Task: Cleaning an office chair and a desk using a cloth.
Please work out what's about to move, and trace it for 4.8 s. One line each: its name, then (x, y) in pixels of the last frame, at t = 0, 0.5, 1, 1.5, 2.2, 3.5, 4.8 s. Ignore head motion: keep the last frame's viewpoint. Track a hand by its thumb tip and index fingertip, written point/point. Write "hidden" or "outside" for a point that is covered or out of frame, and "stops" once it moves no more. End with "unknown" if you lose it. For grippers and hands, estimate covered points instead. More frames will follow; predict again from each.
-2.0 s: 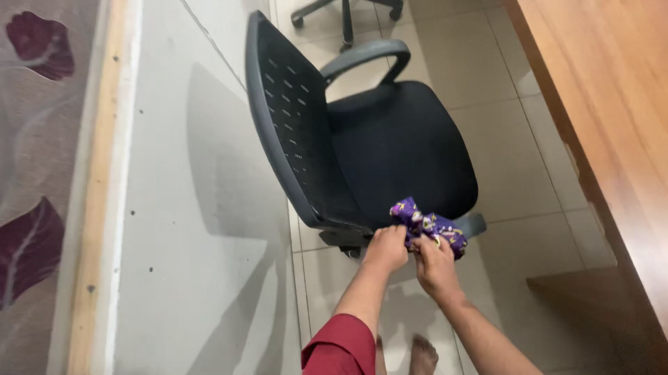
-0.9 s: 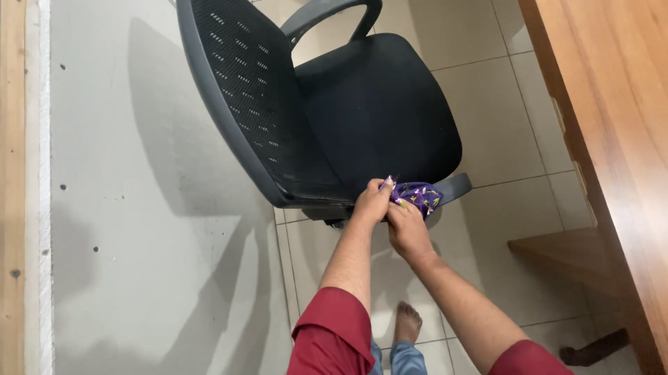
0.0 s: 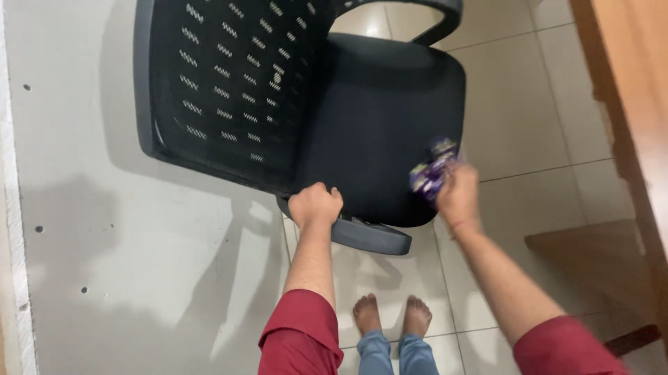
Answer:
purple patterned cloth: (432, 172) (395, 221) (404, 230) (419, 201) (617, 200) (614, 181) (613, 166)
black mesh-back office chair: (329, 120) (336, 117) (334, 117) (349, 108) (365, 128) (409, 110) (503, 112)
left hand: (334, 190)/(323, 199) (331, 188)/(322, 193) (323, 179)/(318, 186) (397, 218)/(382, 213) (385, 183)/(374, 157) (333, 120)/(311, 120) (520, 118)/(545, 55)
right hand: (448, 175)/(446, 164) (404, 239)/(391, 236) (416, 248)/(403, 245) (431, 217)/(418, 202) (626, 245)/(631, 216) (578, 218)/(615, 187) (611, 203)/(621, 166)

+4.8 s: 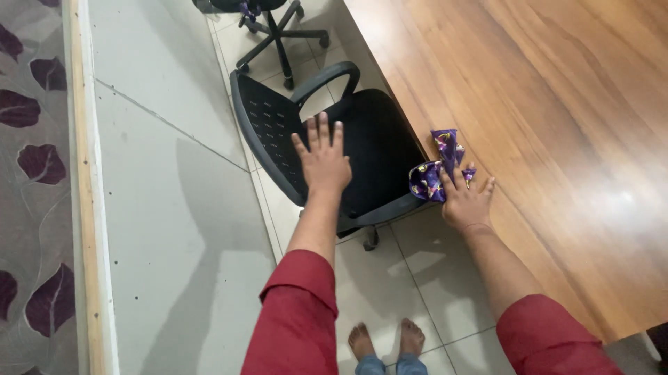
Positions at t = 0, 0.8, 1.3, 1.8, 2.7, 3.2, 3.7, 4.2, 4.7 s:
purple patterned cloth: (438, 170) (436, 166) (336, 140) (317, 152) (330, 140) (332, 135) (330, 132) (324, 119) (337, 107)
black mesh-back office chair: (339, 156) (329, 152) (349, 170) (344, 159) (322, 156) (328, 143) (320, 137) (314, 117) (303, 108)
left hand: (343, 157)/(332, 119) (393, 171)/(387, 138) (317, 141)/(308, 119) (313, 135)/(310, 128) (325, 129)/(324, 106) (330, 119)/(333, 95) (328, 116)/(333, 93) (327, 110)/(337, 96) (328, 109)/(345, 97)
right hand: (451, 195)/(443, 168) (446, 194)/(437, 167) (350, 160)/(338, 135) (313, 170)/(315, 146) (323, 164)/(326, 137) (323, 153)/(333, 134) (325, 147)/(332, 129) (318, 137)/(327, 120) (327, 118)/(337, 107)

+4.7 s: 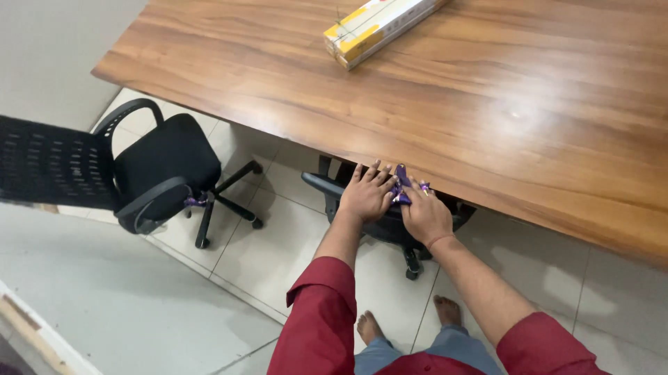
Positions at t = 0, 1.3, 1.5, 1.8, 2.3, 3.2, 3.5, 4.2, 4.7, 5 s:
purple patterned cloth: (404, 187) (408, 177) (407, 176) (409, 175) (411, 176) (527, 145) (591, 155) outside outside outside
black mesh-back office chair: (384, 210) (375, 200) (375, 200) (376, 200) stops
left hand: (392, 194)/(395, 175) (387, 179)/(387, 174) (388, 179)/(387, 174) (390, 178)/(389, 175) (390, 178)/(389, 172) (517, 162)/(513, 145) (568, 168)/(566, 158) outside outside outside
right hand: (403, 203)/(403, 188) (406, 186)/(408, 176) (407, 185)/(410, 176) (408, 185)/(410, 177) (409, 185)/(412, 175) (515, 166)/(520, 151) (571, 180)/(582, 158) outside outside outside

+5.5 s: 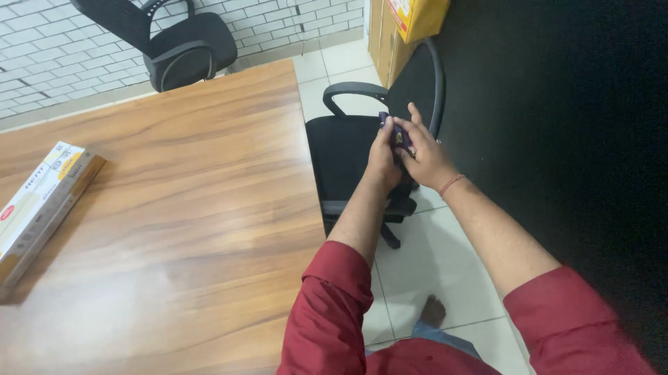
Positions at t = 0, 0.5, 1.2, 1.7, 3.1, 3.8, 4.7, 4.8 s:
purple patterned cloth: (396, 133) (423, 113) (414, 161) (409, 184) (407, 209) (302, 289) outside outside
black mesh-back office chair: (371, 151) (371, 151) (364, 189) (353, 210) (360, 226) (373, 236) stops
left hand: (387, 120)/(400, 124) (428, 124)/(413, 122) (437, 183)/(431, 168) (429, 207)/(418, 193) (431, 227)/(417, 213) (298, 282)/(297, 270) outside outside
right hand: (398, 150)/(395, 119) (437, 121)/(431, 100) (414, 145)/(425, 112) (402, 165)/(402, 126) (401, 183)/(396, 156) (327, 316)/(293, 286) outside outside

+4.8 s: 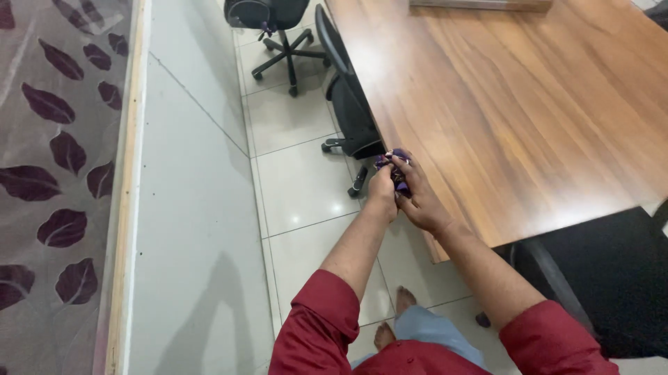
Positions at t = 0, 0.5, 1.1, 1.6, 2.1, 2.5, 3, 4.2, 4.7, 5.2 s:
purple patterned cloth: (395, 170) (353, 115) (313, 67) (279, 42) (277, 29) (282, 9) (288, 11) (267, 73) (260, 87) (263, 70)
black mesh-back office chair: (269, 12) (269, 12) (269, 12) (269, 12) (269, 12) (269, 12) (269, 12) (253, 15) (258, 26) (260, 17)
left hand: (391, 162)/(401, 163) (351, 111)/(361, 110) (320, 66)/(325, 65) (284, 42)/(293, 43) (284, 30)/(292, 35) (288, 8)/(295, 14) (294, 11)/(299, 21) outside outside outside
right hand: (399, 194)/(395, 158) (354, 131)/(350, 102) (316, 78)/(313, 52) (279, 52)/(277, 29) (275, 34)/(275, 12) (282, 13)/outside (287, 10)/outside (277, 70)/(273, 66) (268, 82)/(269, 79) (276, 63)/(273, 58)

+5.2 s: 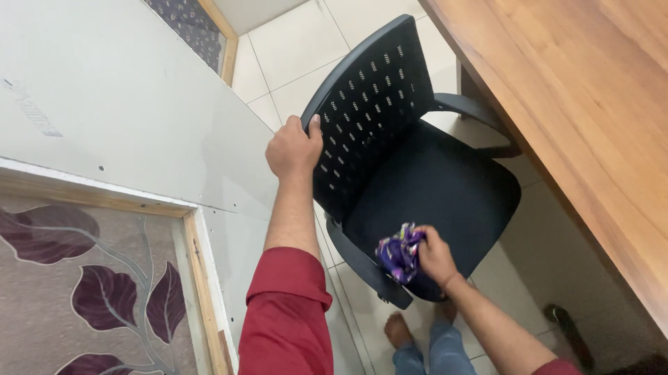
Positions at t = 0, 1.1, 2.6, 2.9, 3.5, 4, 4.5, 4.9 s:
purple patterned cloth: (402, 252) (468, 44) (424, 149) (508, 125) (473, 152) (421, 180) (361, 213) (305, 244)
black mesh-back office chair: (402, 182) (405, 205) (423, 169) (419, 173) (405, 183) (386, 195) stops
left hand: (315, 117)/(301, 136) (326, 135)/(317, 131) (316, 109)/(312, 128) (320, 122)/(317, 130) (334, 142)/(338, 126) (346, 175)/(361, 149) (356, 169)/(359, 155) (361, 182)/(366, 169)
right hand: (423, 240)/(417, 229) (463, 69)/(478, 32) (418, 161)/(424, 144) (488, 136)/(507, 122) (480, 181)/(489, 157) (357, 174)/(360, 150) (347, 164)/(340, 165) (335, 212)/(328, 200)

